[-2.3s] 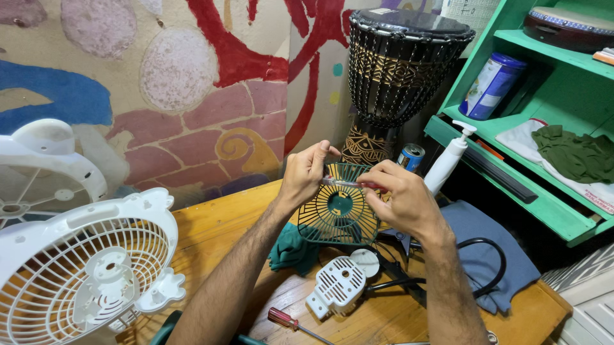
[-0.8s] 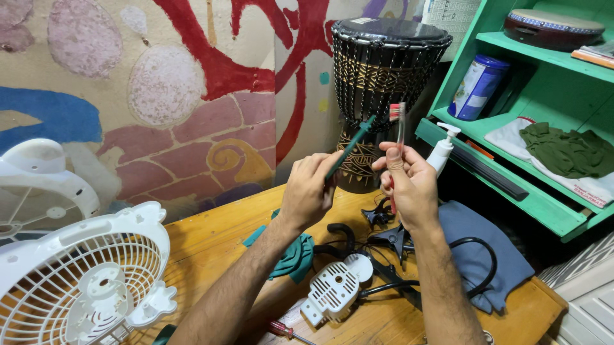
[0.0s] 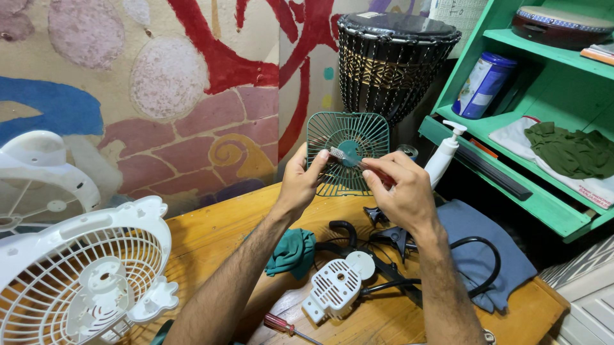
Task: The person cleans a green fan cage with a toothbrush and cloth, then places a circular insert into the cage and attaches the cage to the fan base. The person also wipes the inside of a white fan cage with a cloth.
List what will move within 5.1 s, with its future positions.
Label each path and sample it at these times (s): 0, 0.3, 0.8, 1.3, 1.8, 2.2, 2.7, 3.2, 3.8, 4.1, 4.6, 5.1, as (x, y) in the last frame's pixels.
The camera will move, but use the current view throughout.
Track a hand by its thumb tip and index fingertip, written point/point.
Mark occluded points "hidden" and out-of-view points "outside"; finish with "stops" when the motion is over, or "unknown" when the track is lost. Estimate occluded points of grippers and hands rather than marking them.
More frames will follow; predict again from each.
green square fan cage: (348, 153) (358, 167) (364, 183) (358, 179) (358, 175) (356, 176) (345, 149) (334, 133) (329, 130) (332, 130) (329, 137) (340, 160)
red toothbrush: (363, 168) (370, 156) (382, 167) (370, 166) (371, 168) (365, 171) (358, 165) (336, 175) (343, 179) (350, 165) (362, 175) (372, 178)
left hand: (325, 152)/(332, 148) (337, 161)/(342, 148) (344, 172)/(349, 154) (338, 165)/(343, 152) (323, 152)/(336, 146) (325, 151)/(337, 145) (306, 143)/(313, 137) (294, 139)/(296, 130) (289, 135)/(292, 127) (292, 136)/(294, 127) (290, 137)/(293, 130) (301, 144)/(302, 134)
right hand: (367, 173)/(365, 160) (374, 165)/(377, 150) (388, 174)/(386, 165) (377, 176)/(375, 163) (377, 174)/(374, 161) (374, 178)/(370, 165) (362, 175)/(360, 156) (342, 182)/(339, 170) (347, 185)/(344, 172) (355, 173)/(355, 160) (370, 184)/(365, 172) (379, 187)/(375, 174)

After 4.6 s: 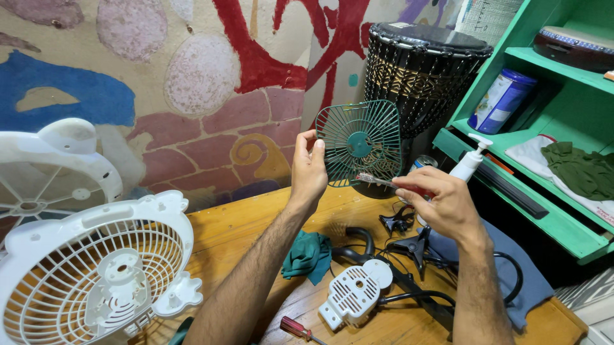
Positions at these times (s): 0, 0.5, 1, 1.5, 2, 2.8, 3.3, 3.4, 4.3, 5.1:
green square fan cage: (359, 144) (372, 168) (340, 172) (344, 178) (352, 186) (341, 174) (317, 166) (312, 166) (320, 180) (353, 195)
red toothbrush: (391, 184) (405, 188) (387, 207) (395, 195) (418, 189) (405, 194) (360, 213) (354, 218) (345, 218) (366, 243)
left hand: (320, 141)/(323, 134) (330, 149)/(331, 140) (310, 134)/(308, 134) (320, 138)/(317, 138) (327, 144)/(325, 142) (309, 136)/(307, 137) (305, 142)/(283, 139) (303, 143)/(282, 139) (309, 167)/(297, 164) (335, 178)/(328, 173)
right hand: (399, 193)/(395, 181) (409, 197)/(405, 184) (390, 213)/(383, 201) (400, 201)/(394, 187) (419, 196)/(417, 181) (404, 199)/(402, 186) (364, 214)/(360, 209) (359, 220)/(353, 215) (351, 223)/(353, 219) (381, 204)/(380, 199)

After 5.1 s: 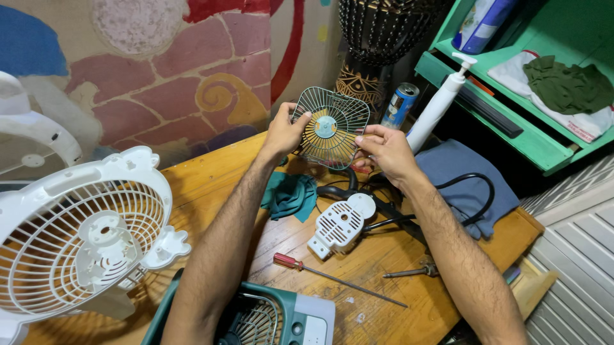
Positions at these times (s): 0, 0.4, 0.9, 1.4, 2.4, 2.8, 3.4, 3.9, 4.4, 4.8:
green square fan cage: (327, 127) (373, 188) (384, 211) (382, 222) (361, 220) stops
teal cloth: (290, 196) (290, 196) (290, 196) (299, 197) (284, 202) (257, 169) (273, 141) (292, 132) (290, 142) (296, 144)
small green circular insert: (282, 160) (282, 160) (282, 160) (282, 160) (273, 165) (257, 139) (282, 126) (305, 125) (298, 121) (293, 119)
left hand: (309, 114)/(301, 110) (322, 131)/(318, 133) (325, 165)/(319, 161) (296, 216)/(292, 181) (265, 209)/(265, 199) (249, 173)/(239, 163) (277, 141)/(277, 138) (296, 125)/(298, 121) (286, 122)/(301, 126) (289, 119)/(281, 107)
right hand: (358, 137)/(357, 132) (404, 186)/(396, 183) (408, 205)/(408, 198) (373, 185)/(375, 176) (283, 162)/(281, 158) (265, 145)/(264, 141) (285, 143)/(290, 141) (311, 129)/(307, 115) (302, 128)/(301, 108) (306, 123)/(302, 124)

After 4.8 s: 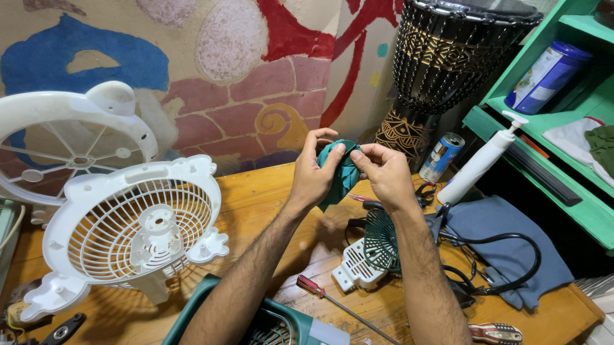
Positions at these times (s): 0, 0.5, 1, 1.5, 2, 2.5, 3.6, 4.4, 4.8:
teal cloth: (341, 171) (355, 161) (344, 168) (343, 171) (342, 174) (347, 174) (342, 175) (345, 178) (344, 173)
left hand: (340, 147)/(334, 136) (334, 146)/(339, 143) (332, 146)/(339, 145) (339, 155)/(345, 152) (333, 151)/(336, 147) (337, 155)/(344, 154) (333, 152)/(338, 151) (338, 155)/(343, 156) (328, 147)/(336, 147)
right hand: (354, 153)/(349, 153) (371, 140)/(367, 139) (349, 157)/(346, 148) (351, 148)/(352, 136) (345, 158)/(348, 149) (356, 152)/(364, 143) (344, 160)/(346, 152) (354, 155)/(358, 151) (353, 160)/(348, 144)

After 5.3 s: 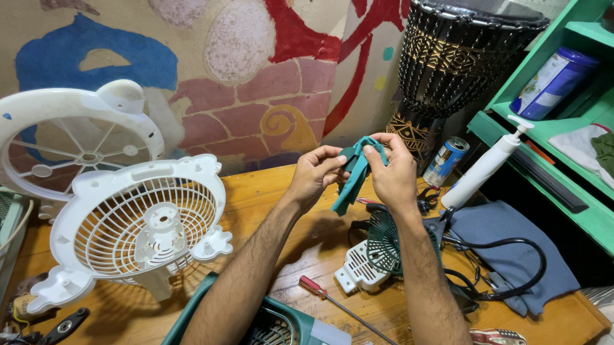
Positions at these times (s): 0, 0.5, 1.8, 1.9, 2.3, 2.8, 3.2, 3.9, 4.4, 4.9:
green square fan cage: (392, 243) (392, 243) (392, 243) (392, 243) (392, 243) (392, 243) (411, 245) (413, 241) (386, 187) (382, 185)
teal cloth: (357, 171) (343, 177) (342, 222) stops
small green circular insert: (347, 155) (343, 152) (335, 148) (336, 150) (361, 172) (392, 170) (421, 142) (421, 146) (397, 168) (383, 182)
left hand: (341, 157)/(344, 154) (338, 155)/(338, 153) (328, 153)/(327, 148) (329, 153)/(328, 149) (352, 174)/(352, 168) (366, 189)/(358, 196) (374, 224)/(357, 231) (383, 232)/(363, 235) (355, 172)/(353, 176) (354, 171)/(351, 176)
right hand: (368, 146)/(370, 139) (352, 158)/(351, 145) (343, 190)/(342, 178) (353, 181)/(352, 170) (366, 174)/(366, 154) (399, 171)/(396, 163) (437, 148)/(428, 147) (434, 149)/(422, 146) (405, 171)/(404, 169) (388, 178)/(388, 176)

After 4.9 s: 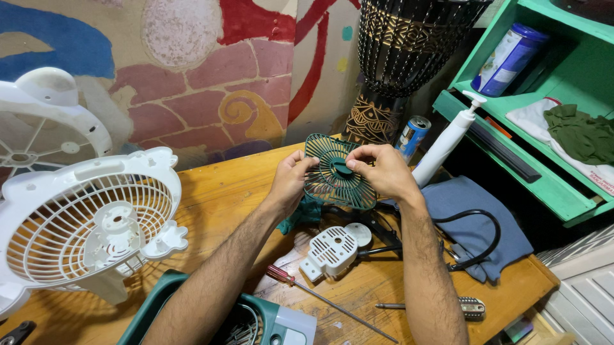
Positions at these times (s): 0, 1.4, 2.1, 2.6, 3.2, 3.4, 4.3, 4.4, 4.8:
green square fan cage: (340, 172) (334, 166) (341, 178) (342, 180) (332, 180) (331, 176) (328, 156) (331, 157) (332, 160)
small green circular insert: (343, 168) (335, 164) (343, 173) (344, 177) (334, 173) (332, 171) (328, 153) (332, 155) (332, 158)
left hand: (314, 158)/(312, 164) (311, 158)/(309, 160) (315, 163)/(310, 167) (317, 161)/(310, 167) (309, 159)/(302, 164) (309, 156)/(299, 162) stops
right hand: (348, 164)/(349, 161) (346, 163)/(334, 157) (346, 169)/(341, 165) (346, 177)/(341, 169) (349, 176)/(332, 169) (338, 172)/(333, 167) (333, 162)/(331, 153) (338, 160)/(332, 154) (341, 162)/(332, 157)

